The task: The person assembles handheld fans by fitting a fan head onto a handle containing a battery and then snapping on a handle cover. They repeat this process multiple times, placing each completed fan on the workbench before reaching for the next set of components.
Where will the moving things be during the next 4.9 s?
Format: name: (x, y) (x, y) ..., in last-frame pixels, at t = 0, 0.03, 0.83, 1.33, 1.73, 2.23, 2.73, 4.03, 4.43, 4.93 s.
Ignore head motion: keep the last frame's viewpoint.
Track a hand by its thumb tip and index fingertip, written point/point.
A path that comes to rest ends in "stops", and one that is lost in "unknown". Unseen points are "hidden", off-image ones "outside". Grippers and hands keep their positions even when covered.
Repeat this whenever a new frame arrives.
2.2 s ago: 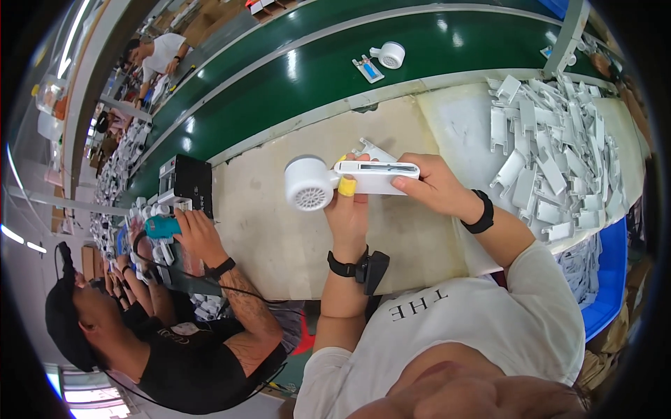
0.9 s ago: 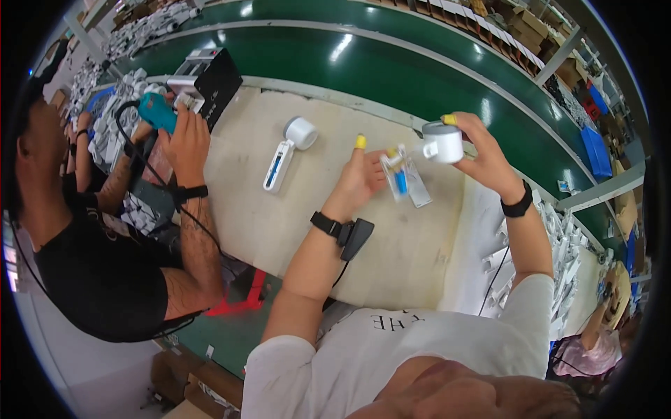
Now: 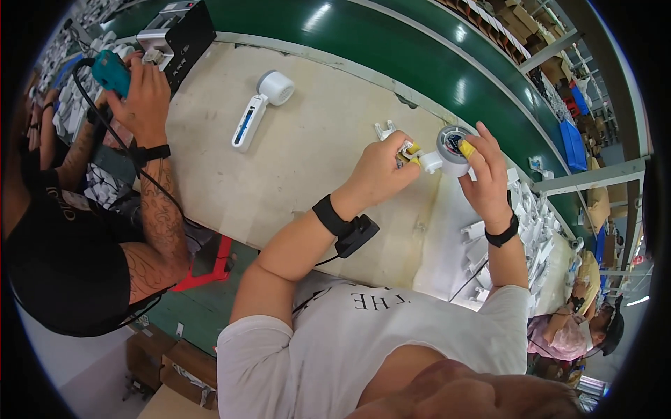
white handheld fan: (432, 157) (432, 158) (434, 164) (377, 114) (361, 113) (380, 123) (395, 129) (396, 142) (401, 148) (394, 148)
white plastic handle cover: (385, 131) (385, 131) (385, 131) (407, 141) (429, 153) (416, 159) (418, 155) (407, 164) (418, 165) (408, 165)
left hand: (413, 166)/(411, 153) (414, 167)/(411, 152) (423, 172)/(424, 173) (374, 117)/(382, 109) (352, 112)/(354, 98) (382, 132)/(383, 110) (381, 138)/(384, 119) (393, 152)/(388, 129) (389, 154)/(383, 124) (390, 150)/(382, 119)
right hand: (465, 163)/(466, 143) (464, 166)/(467, 142) (452, 144)/(438, 127) (400, 151)/(399, 128) (420, 160)/(435, 129) (411, 169)/(428, 136) (412, 168)/(429, 134) (388, 169)/(413, 137) (400, 177)/(426, 155) (395, 176)/(418, 149)

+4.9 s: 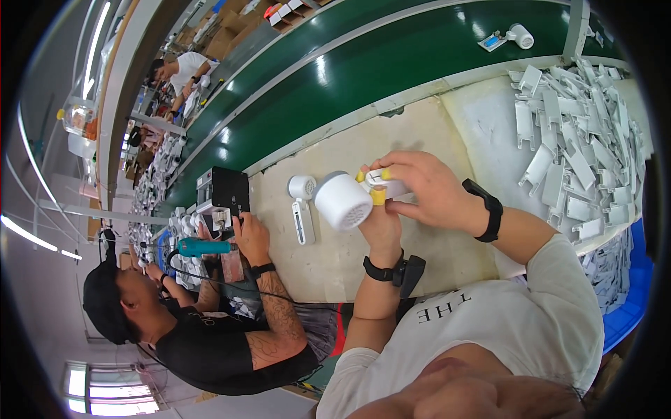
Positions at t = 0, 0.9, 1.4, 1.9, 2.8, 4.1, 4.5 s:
white handheld fan: (362, 195) (352, 180) (362, 187) (358, 183) (358, 186) (369, 180) (374, 186)
left hand: (379, 186)/(361, 164) (359, 182)/(347, 160) (379, 189)/(360, 162) (373, 181)/(360, 157) (370, 189)/(355, 160) (382, 179)/(367, 155) (389, 178)/(370, 161)
right hand: (400, 199)/(388, 173) (409, 202)/(389, 178) (414, 204)/(391, 176) (419, 189)/(397, 158) (414, 206)/(386, 179) (422, 181)/(397, 155) (413, 186)/(390, 154)

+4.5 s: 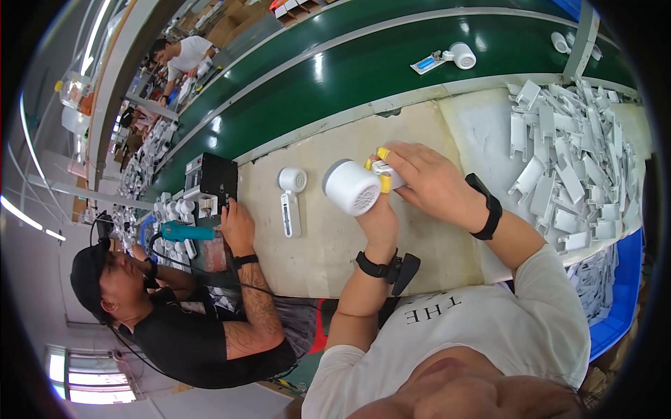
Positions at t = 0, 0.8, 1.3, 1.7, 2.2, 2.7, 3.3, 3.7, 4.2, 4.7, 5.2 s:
white handheld fan: (367, 182) (338, 180) (318, 184) (314, 191) stops
white handheld fan: (447, 58) (447, 58) (425, 63) (393, 110) (390, 182) (389, 177) (402, 167) (397, 175) (396, 182) (414, 176) (366, 176)
white plastic handle cover: (394, 178) (376, 190) hidden hidden hidden hidden hidden hidden hidden hidden hidden
left hand: (382, 175)/(364, 158) (336, 182)/(333, 163) (321, 195)/(305, 182) (338, 162)/(349, 151) (408, 197)/(437, 177) (413, 195)/(418, 175) (409, 175)/(412, 165) (413, 184)/(407, 173) (428, 196)/(421, 184) (422, 184)/(430, 183) (395, 169)/(405, 159)
right hand: (405, 185)/(386, 152) (396, 208)/(407, 195) (457, 69)/(442, 45) (430, 88)/(406, 80) (431, 127)/(415, 121) (441, 133)/(417, 144) (459, 146)/(432, 126) (458, 152)/(425, 139) (441, 177)/(414, 152) (456, 157)/(439, 134) (527, 188)/(507, 171)

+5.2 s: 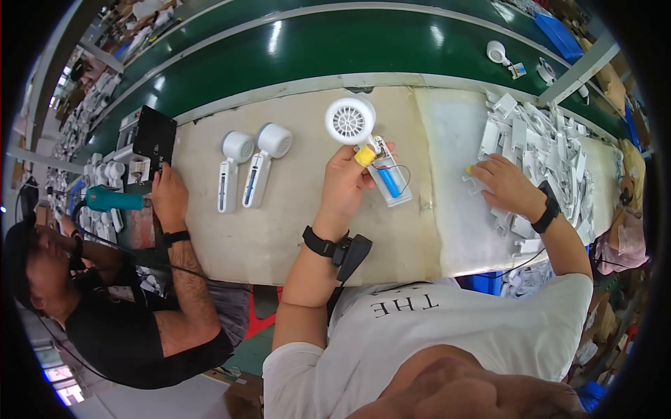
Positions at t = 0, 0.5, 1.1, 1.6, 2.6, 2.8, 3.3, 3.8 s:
white handheld fan: (366, 145) (357, 138) (353, 141) (357, 143) (341, 137) (352, 139) (375, 150) (378, 144)
white plastic handle cover: (477, 183) (401, 181) (404, 179) (393, 183) (430, 152) (422, 159) (402, 161) hidden
left hand: (367, 146)/(378, 138) (367, 148)/(368, 127) (365, 150)/(363, 130) (366, 152)/(363, 130) (349, 140)/(353, 121) (357, 147)/(356, 126) (389, 165)/(383, 147) (406, 152)/(400, 135)
right hand: (491, 189)/(475, 170) (403, 185)/(400, 159) (399, 186)/(390, 152) (396, 190)/(389, 160) (427, 159)/(425, 118) (422, 170)/(418, 127) (409, 170)/(397, 128) (400, 156)/(400, 117)

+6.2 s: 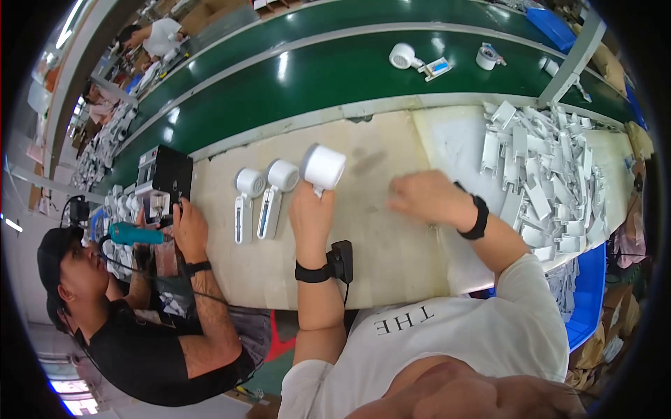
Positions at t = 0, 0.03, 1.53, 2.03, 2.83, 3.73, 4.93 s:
white handheld fan: (320, 178) (319, 175) (282, 198) stops
white handheld fan: (417, 62) (417, 62) (383, 180) (393, 192) (404, 176) (371, 181) (346, 173)
left hand: (331, 180)/(329, 172) (326, 182)/(316, 174) (341, 167)/(373, 175) (361, 177)/(383, 173) (393, 196)/(391, 184) (381, 189)/(393, 179) (361, 179)/(359, 161)
right hand: (396, 203)/(403, 195) (399, 179)/(404, 169) (402, 200)/(397, 143) (429, 185)/(405, 158) (429, 178)/(418, 138) (469, 147)/(451, 125) (380, 190)/(374, 150)

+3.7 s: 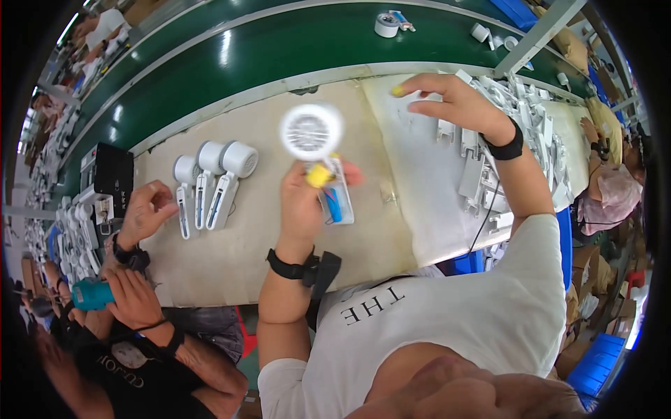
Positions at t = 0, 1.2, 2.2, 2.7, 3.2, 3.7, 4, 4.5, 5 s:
white handheld fan: (319, 157) (290, 152) (270, 162) (247, 158) (285, 155) (250, 168) (244, 170) (240, 176) (240, 176)
white handheld fan: (392, 23) (392, 23) (392, 23) (392, 23) (392, 23) (331, 28) (328, 37) (301, 110) (325, 165)
white plastic handle cover: hidden (321, 153) (304, 181) (284, 167) hidden hidden hidden hidden hidden
left hand: (330, 166)/(342, 154) (307, 157)/(303, 139) (266, 163)/(270, 145) (245, 158)/(248, 140) (281, 170)/(276, 155) (253, 186)/(239, 176) (257, 165)/(243, 153) (326, 153)/(271, 120) (306, 149)/(315, 139)
right hand: (423, 116)/(402, 95) (329, 167)/(319, 124) (324, 203)/(331, 191) (310, 180)/(322, 162) (330, 165)/(334, 154) (333, 47)/(320, 22) (333, 49)/(321, 25) (339, 66)/(315, 79) (372, 113)/(342, 132)

